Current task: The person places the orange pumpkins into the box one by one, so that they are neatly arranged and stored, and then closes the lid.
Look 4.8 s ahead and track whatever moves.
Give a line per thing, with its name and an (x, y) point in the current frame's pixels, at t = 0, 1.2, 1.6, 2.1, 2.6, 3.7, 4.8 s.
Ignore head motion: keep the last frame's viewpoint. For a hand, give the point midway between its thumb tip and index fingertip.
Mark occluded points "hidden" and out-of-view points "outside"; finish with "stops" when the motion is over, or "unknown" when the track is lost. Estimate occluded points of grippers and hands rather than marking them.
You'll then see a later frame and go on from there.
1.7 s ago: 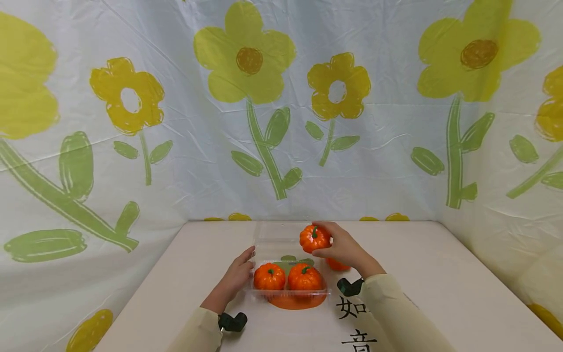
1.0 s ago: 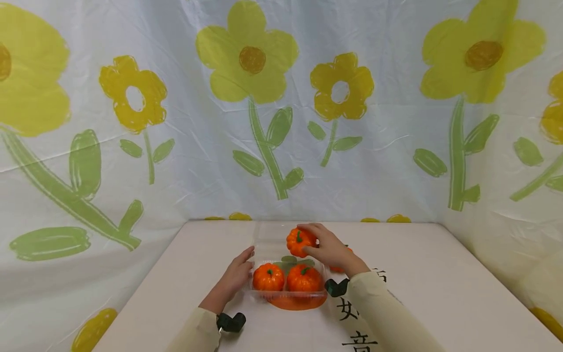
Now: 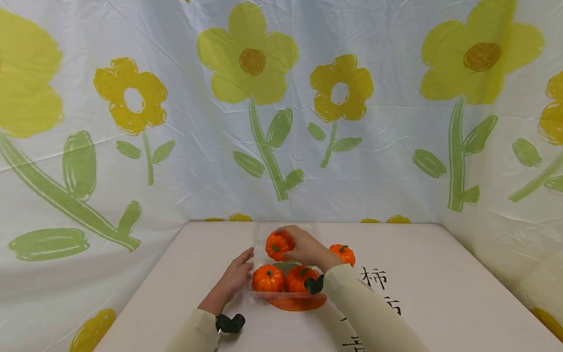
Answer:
orange pumpkin: (280, 245) (271, 252) stops
right hand: (279, 247) (273, 256) (270, 257) (268, 258) (272, 256) (298, 249) (329, 246)

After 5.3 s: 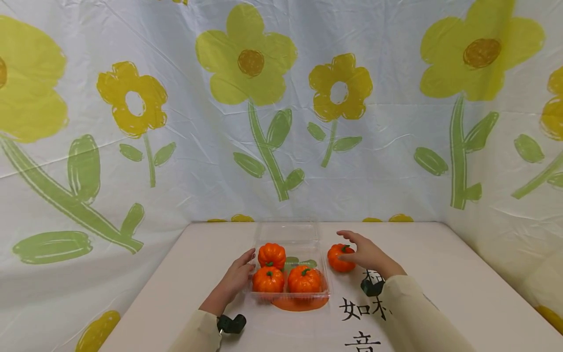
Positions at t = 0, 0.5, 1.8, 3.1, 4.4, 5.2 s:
orange pumpkin: (341, 258) (341, 258) (342, 258) (343, 251) (335, 244) (328, 241)
right hand: (340, 247) (342, 250) (343, 256) (344, 251) (340, 239) (334, 235)

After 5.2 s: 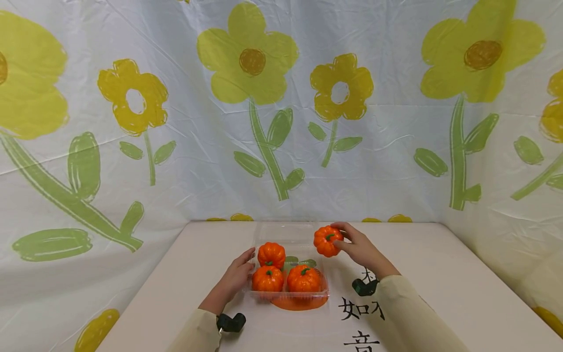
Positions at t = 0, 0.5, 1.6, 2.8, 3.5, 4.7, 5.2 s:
orange pumpkin: (328, 241) (321, 240) (309, 244) (304, 253) stops
right hand: (333, 235) (325, 235) (313, 243) (307, 253) (307, 253) (307, 251) (311, 246)

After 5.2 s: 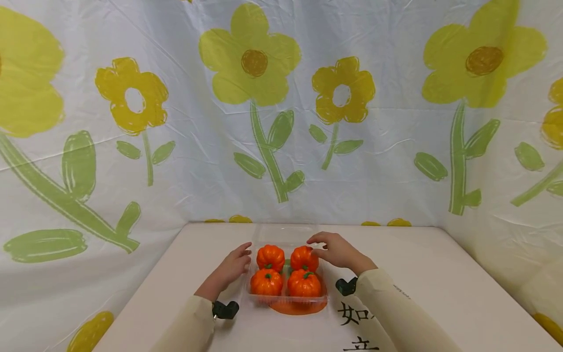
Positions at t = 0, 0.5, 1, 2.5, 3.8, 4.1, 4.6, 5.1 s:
clear plastic box with hinged lid: (287, 269) (287, 269) (287, 269) (290, 269) (293, 262) (293, 261) (294, 259) (296, 253)
left hand: (252, 252) (249, 243) (248, 237) (257, 244) (258, 237) (260, 228) (259, 218) (260, 217)
right hand: (311, 249) (317, 239) (324, 235) (325, 242) (331, 231) (331, 224) (332, 222) (334, 220)

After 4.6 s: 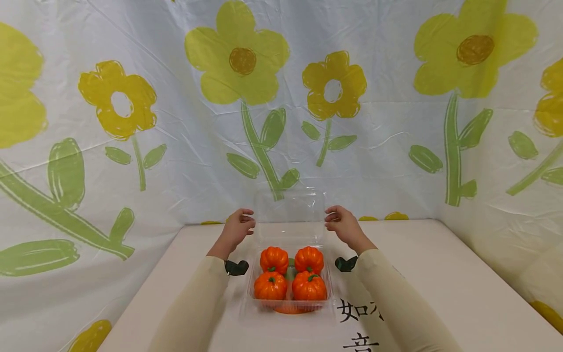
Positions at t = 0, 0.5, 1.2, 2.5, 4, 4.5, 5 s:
clear plastic box with hinged lid: (291, 258) (293, 252) (293, 245) (294, 253) stops
left hand: (255, 218) (256, 217) (257, 219) (254, 237) (255, 258) (255, 263) (255, 264)
right hand: (328, 219) (330, 217) (331, 217) (335, 235) (337, 257) (336, 259) (337, 263)

